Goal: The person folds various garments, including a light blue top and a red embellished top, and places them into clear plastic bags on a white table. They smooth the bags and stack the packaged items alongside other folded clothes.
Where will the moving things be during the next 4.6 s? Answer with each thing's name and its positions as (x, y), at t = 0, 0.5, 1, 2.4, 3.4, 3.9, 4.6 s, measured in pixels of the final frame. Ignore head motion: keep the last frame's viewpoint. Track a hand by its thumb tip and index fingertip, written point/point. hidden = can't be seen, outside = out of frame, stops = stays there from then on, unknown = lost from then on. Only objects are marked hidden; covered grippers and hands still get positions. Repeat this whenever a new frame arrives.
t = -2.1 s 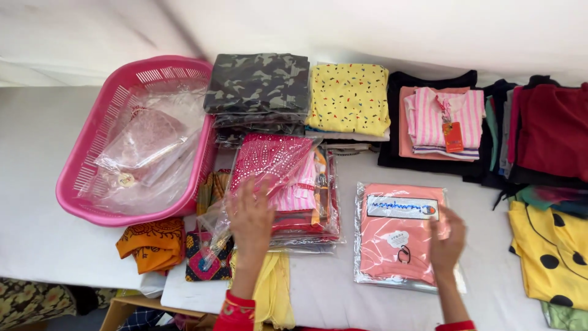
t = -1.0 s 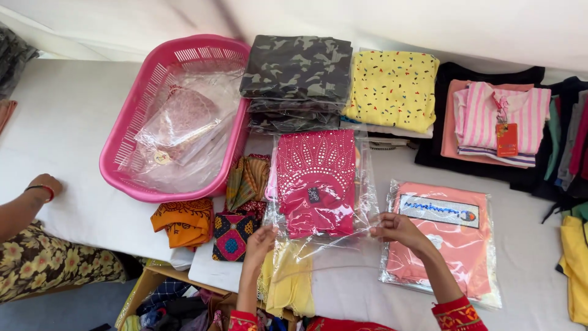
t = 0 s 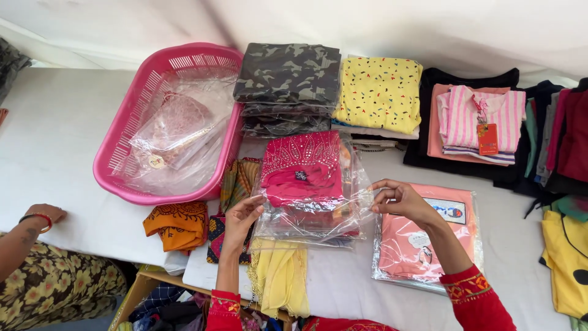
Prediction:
left hand: (262, 208)/(261, 197) (259, 197)/(258, 193) (263, 227)/(264, 222) (263, 214)/(249, 208) (313, 195)/(294, 171) (310, 179)/(291, 157) (312, 182)/(298, 158)
right hand: (376, 210)/(370, 192) (377, 181)/(373, 176) (363, 218)/(359, 215) (350, 212)/(361, 197) (324, 218)/(328, 192) (324, 208)/(332, 181) (311, 182)/(315, 161)

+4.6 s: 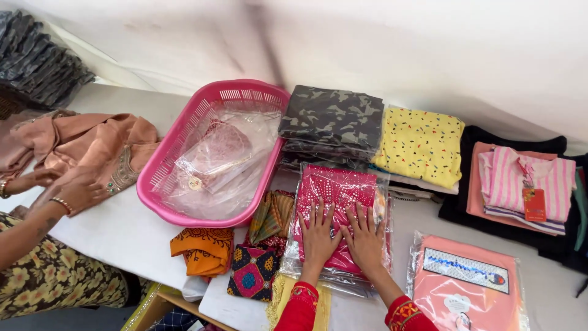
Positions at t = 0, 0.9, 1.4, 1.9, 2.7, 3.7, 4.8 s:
bagged red embellished top: (336, 217) (331, 216) (320, 218) (320, 218) hidden hidden hidden
bundle of bagged shirts with peach Champion top: (464, 292) (469, 307) (460, 306) (464, 308) (328, 216) (334, 206) (332, 210)
left hand: (343, 228)/(333, 202) (359, 249)/(356, 234) (413, 317)/(391, 298) (425, 312)/(408, 300) (281, 225)/(271, 209) (336, 263)/(346, 237) (334, 211)/(319, 187)
right hand: (342, 228)/(349, 208) (461, 293)/(485, 285) (500, 325)/(520, 328) (500, 326)/outside (361, 235)/(363, 230) (363, 212)/(385, 200) (335, 210)/(346, 185)

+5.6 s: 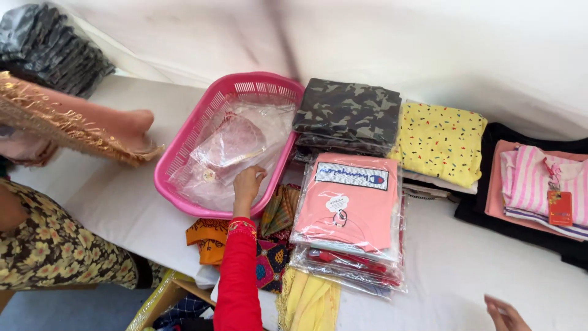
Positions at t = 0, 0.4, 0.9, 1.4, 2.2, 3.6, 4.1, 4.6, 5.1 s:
empty clear plastic bag: (234, 161) (239, 148) (357, 178) (412, 320) (445, 304) (467, 306) (465, 311) (406, 281) (401, 302)
left hand: (264, 174)/(260, 167) (240, 129)/(235, 124) (397, 244)/(396, 234) outside outside outside/(448, 306) (423, 312)/(404, 296) (444, 315)/(429, 297) (440, 315)/(445, 307)
right hand: (487, 298)/(486, 295) (469, 303)/(469, 302) (465, 286)/(444, 281) (478, 317)/(473, 298) outside/(496, 323) outside outside outside outside

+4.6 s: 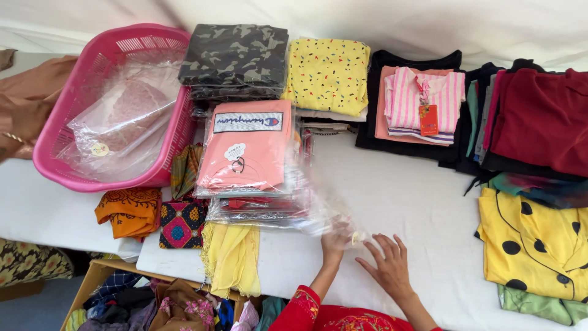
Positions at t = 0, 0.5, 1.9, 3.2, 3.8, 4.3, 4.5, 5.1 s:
empty clear plastic bag: (317, 207) (309, 224) (355, 201) (348, 221) (325, 212) (329, 205) (341, 186) (389, 214)
left hand: (348, 228)/(338, 217) (343, 228)/(349, 221) (342, 227)/(344, 225) (360, 215)/(362, 211) (354, 221)/(366, 201) (352, 201)/(351, 187) (366, 207)/(366, 198) (369, 270)/(358, 216)
right hand: (357, 262)/(365, 240) (390, 236)/(387, 231) (398, 239)/(429, 223) (377, 232)/(370, 212) (365, 222)/(356, 213) (359, 215)/(360, 207) (362, 218)/(366, 212) (434, 207)/(427, 214)

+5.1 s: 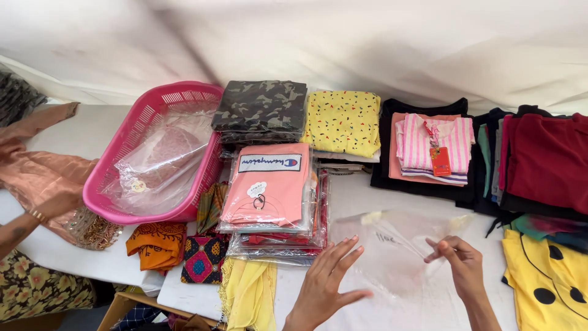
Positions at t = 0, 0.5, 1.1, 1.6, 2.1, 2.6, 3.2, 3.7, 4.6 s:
empty clear plastic bag: (397, 250) (390, 241) (376, 243) (378, 251) (369, 259) (383, 241) (385, 243) (387, 260) (379, 242)
left hand: (372, 301)/(359, 247) (375, 281)/(376, 251) (380, 271)/(376, 244) (379, 269)/(376, 243) (380, 271)/(372, 248) (386, 284)/(385, 278) (397, 299)/(405, 261) (417, 290)/(412, 261) (365, 245)/(356, 223)
right hand: (441, 243)/(435, 251) (428, 236)/(425, 243) (411, 266)/(408, 258) (414, 251)/(411, 250) (410, 276)/(411, 259) (444, 264)/(442, 255) (449, 255)/(447, 251) (428, 272)/(414, 258) (385, 269)/(397, 235)

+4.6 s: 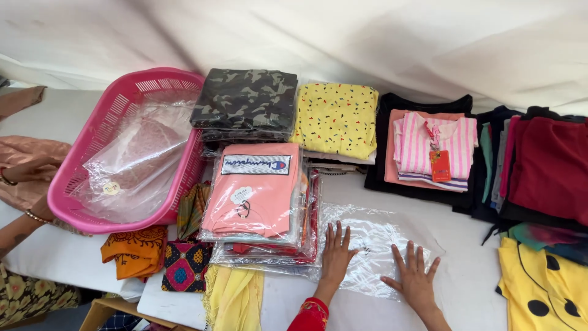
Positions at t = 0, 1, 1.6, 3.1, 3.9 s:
left hand: (360, 252)/(350, 228) (354, 256)/(339, 230) (355, 261)/(346, 236) (298, 233)/(288, 241) (410, 327)/(412, 306)
right hand: (380, 280)/(395, 245) (378, 275)/(390, 241) (401, 284)/(415, 247) (403, 281)/(417, 246) (402, 279)/(415, 245)

